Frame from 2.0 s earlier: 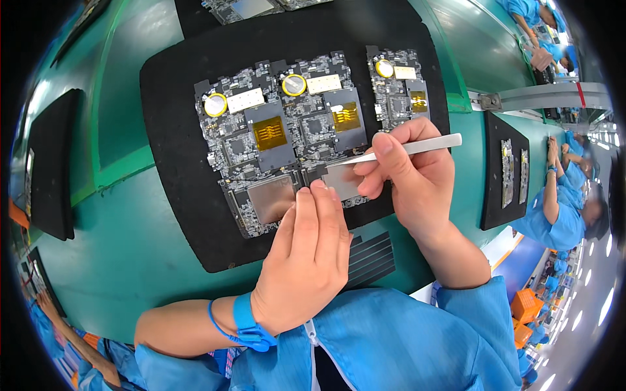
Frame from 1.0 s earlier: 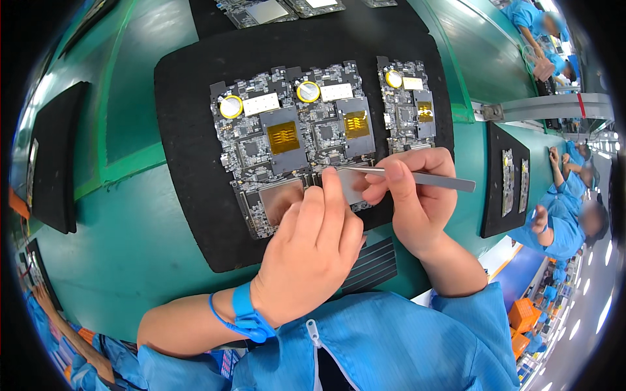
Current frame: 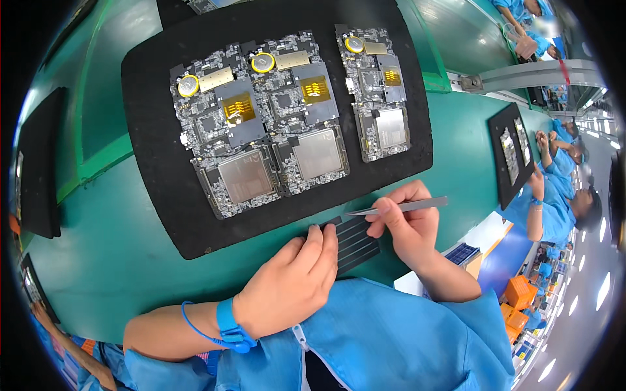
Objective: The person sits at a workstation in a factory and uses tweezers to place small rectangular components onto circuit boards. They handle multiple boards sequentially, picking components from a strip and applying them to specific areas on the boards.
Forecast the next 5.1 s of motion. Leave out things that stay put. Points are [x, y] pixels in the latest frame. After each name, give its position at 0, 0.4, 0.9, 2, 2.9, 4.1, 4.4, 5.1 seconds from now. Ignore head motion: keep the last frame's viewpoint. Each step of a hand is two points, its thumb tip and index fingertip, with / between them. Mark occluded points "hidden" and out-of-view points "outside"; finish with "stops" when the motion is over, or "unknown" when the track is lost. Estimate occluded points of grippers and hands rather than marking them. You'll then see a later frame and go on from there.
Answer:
metal tweezers: [399, 207] [395, 209] [388, 180] [307, 161] [292, 187] [503, 179] [522, 164] [387, 207]
black foam tray with three circuit boards: [279, 117] [279, 117] [279, 117] [279, 117] [279, 117] [431, 172] [470, 140] [489, 151]
clear sheet of black adhesive strips: [352, 242] [346, 244] [338, 246] [338, 246] [338, 246] [338, 246] [338, 246] [348, 241]
small black adhesive pad: [335, 220] [337, 221] [315, 199] hidden [233, 167] hidden hidden hidden
right hand: [386, 203]/[391, 202] [382, 204]/[386, 203] [387, 167]/[389, 166] [275, 160]/[289, 153] [261, 175]/[277, 169] [487, 183]/[489, 173] [516, 163]/[518, 164] [370, 203]/[373, 203]

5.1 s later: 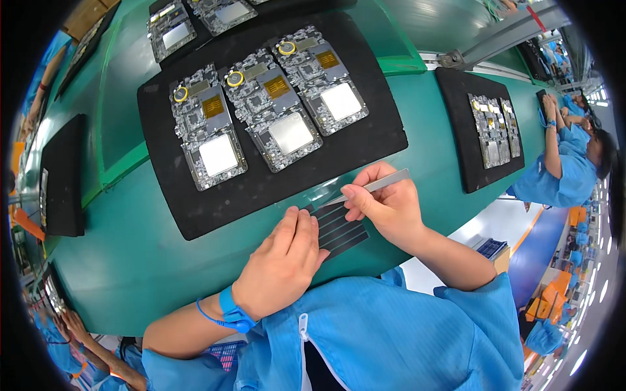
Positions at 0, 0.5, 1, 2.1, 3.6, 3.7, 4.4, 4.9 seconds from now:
metal tweezers: [366, 190] [360, 190] [377, 66] [368, 73] [373, 91] [373, 93] [393, 88] [376, 189]
small black adhesive pad: hidden [307, 210] [324, 91] [320, 100] [316, 97] stops
left hand: [316, 254]/[311, 222] [318, 257]/[310, 225] [341, 173]/[333, 129] [333, 158]/[327, 117] [333, 164]/[326, 123] [333, 164]/[326, 123] [327, 158]/[329, 121] [304, 258]/[306, 237]
right hand: [347, 187]/[354, 188] [345, 189]/[351, 187] [376, 50]/[372, 52] [359, 60]/[362, 59] [354, 90]/[369, 77] [353, 91]/[367, 79] [376, 81]/[388, 80] [363, 187]/[376, 179]

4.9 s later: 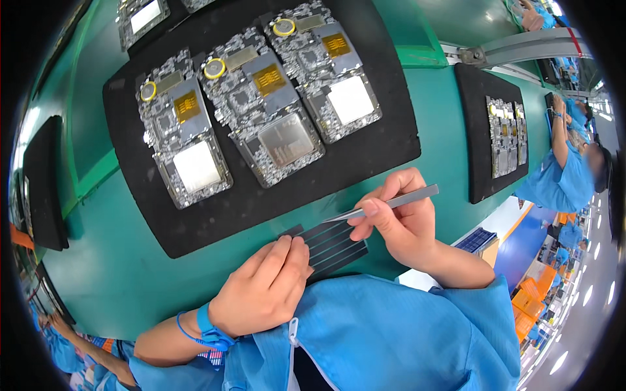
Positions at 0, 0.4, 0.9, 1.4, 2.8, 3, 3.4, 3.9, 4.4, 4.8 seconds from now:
metal tweezers: [383, 205] [362, 211] [363, 206] [376, 169] [345, 111] [335, 122] [331, 138] [335, 130] [356, 212] [354, 217]
small black adhesive pad: hidden [298, 229] [299, 229] [310, 197] hidden [264, 136] [266, 135] [267, 132] stops
left hand: [300, 270]/[302, 252] [303, 271]/[301, 251] [304, 273]/[302, 251] [302, 270]/[301, 246] [287, 202]/[280, 158] [289, 207]/[277, 161] [291, 205]/[278, 160] [290, 202]/[281, 158] [286, 277]/[289, 254] [288, 272]/[291, 247]
right hand: [369, 203]/[384, 192] [345, 210]/[361, 199] [349, 206]/[364, 197] [374, 152]/[386, 146] [326, 103]/[348, 96] [316, 117]/[339, 106] [298, 140]/[319, 129] [305, 127]/[324, 119] [351, 201]/[368, 194] [343, 212]/[360, 203]

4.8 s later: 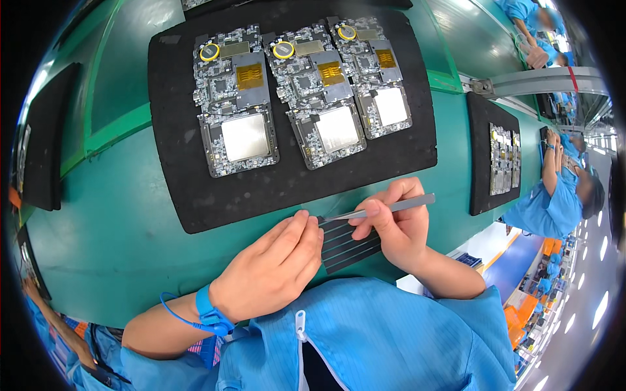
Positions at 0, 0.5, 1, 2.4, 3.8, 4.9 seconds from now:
metal tweezers: [379, 210] [397, 197] [300, 102] [294, 118] [285, 148] [514, 148]
black foam tray with three circuit boards: [298, 103] [298, 103] [298, 103] [298, 103] [298, 103] [455, 156]
small black adhesive pad: [320, 220] [332, 212] [230, 128] [233, 128] [236, 126] hidden
left hand: [305, 263]/[315, 236] [303, 268]/[313, 239] [256, 197]/[250, 158] [253, 199]/[245, 154] [256, 197]/[246, 157] [422, 192]/[399, 177]
right hand: [371, 205]/[385, 198] [392, 186]/[405, 181] [286, 85]/[310, 90] [274, 115]/[297, 106] [257, 145]/[273, 142] [505, 160]/[508, 151]

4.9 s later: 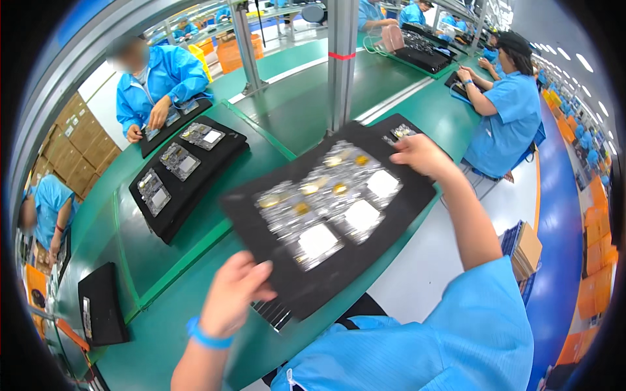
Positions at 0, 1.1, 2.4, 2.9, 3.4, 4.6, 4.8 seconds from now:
metal tweezers: [391, 143] [255, 136] [276, 283] [275, 284] [273, 283] [261, 202] [265, 198]
black foam tray with three circuit boards: [184, 174] [189, 178] [220, 255] stops
clear sheet of black adhesive strips: [274, 312] [274, 312] [284, 311] [286, 313] [291, 312] [273, 304] [273, 304]
small black adhesive pad: hidden hidden hidden hidden [255, 308] [243, 232] [244, 228]
left hand: [265, 263]/[263, 262] [149, 223]/[150, 223] [277, 335]/[268, 312] [277, 335]/[269, 312] [278, 336]/[270, 312] [260, 259]/[253, 241] [261, 255]/[256, 238]
right hand: [391, 161]/[393, 149] [241, 153]/[257, 152] [262, 288]/[271, 284] [262, 287]/[270, 282] [264, 285]/[272, 281] [251, 198]/[259, 200] [254, 193]/[262, 196]

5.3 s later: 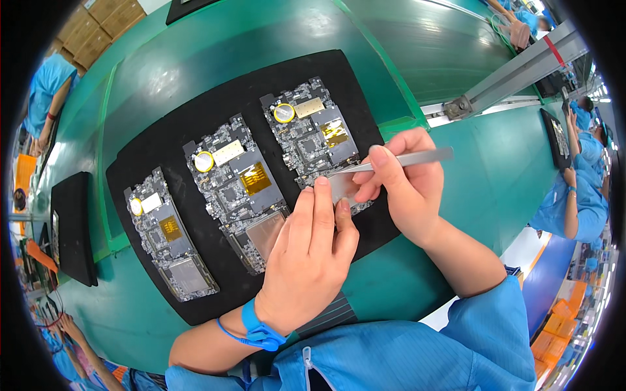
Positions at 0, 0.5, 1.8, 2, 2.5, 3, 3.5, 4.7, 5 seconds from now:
metal tweezers: [393, 162] [390, 186] [392, 273] [393, 274] [392, 271] [391, 271] [389, 236] [316, 196] [314, 198]
clear sheet of black adhesive strips: [333, 315] [333, 315] [345, 305] [346, 305] [347, 306] [347, 306] [333, 312] [311, 315] [311, 315]
small black adhesive pad: [323, 181] [323, 180] [327, 167] [327, 167] [327, 167] [327, 167] hidden hidden hidden
small black adhesive pad: hidden hidden [341, 283] [341, 283] [342, 282] [343, 283] [330, 257] [259, 225] [259, 226]
left hand: [334, 229]/[336, 207] [330, 242]/[335, 208] [332, 324]/[342, 298] [332, 324]/[342, 297] [334, 323]/[342, 297] [335, 323]/[343, 297] [320, 332]/[320, 301] [283, 280]/[274, 254] [282, 281]/[275, 254]
right hand: [378, 151]/[385, 154] [364, 185]/[374, 179] [378, 269]/[392, 264] [376, 270]/[390, 265] [376, 268]/[390, 264] [374, 270]/[388, 265] [390, 222]/[398, 215] [297, 181]/[317, 182] [293, 187]/[314, 183]

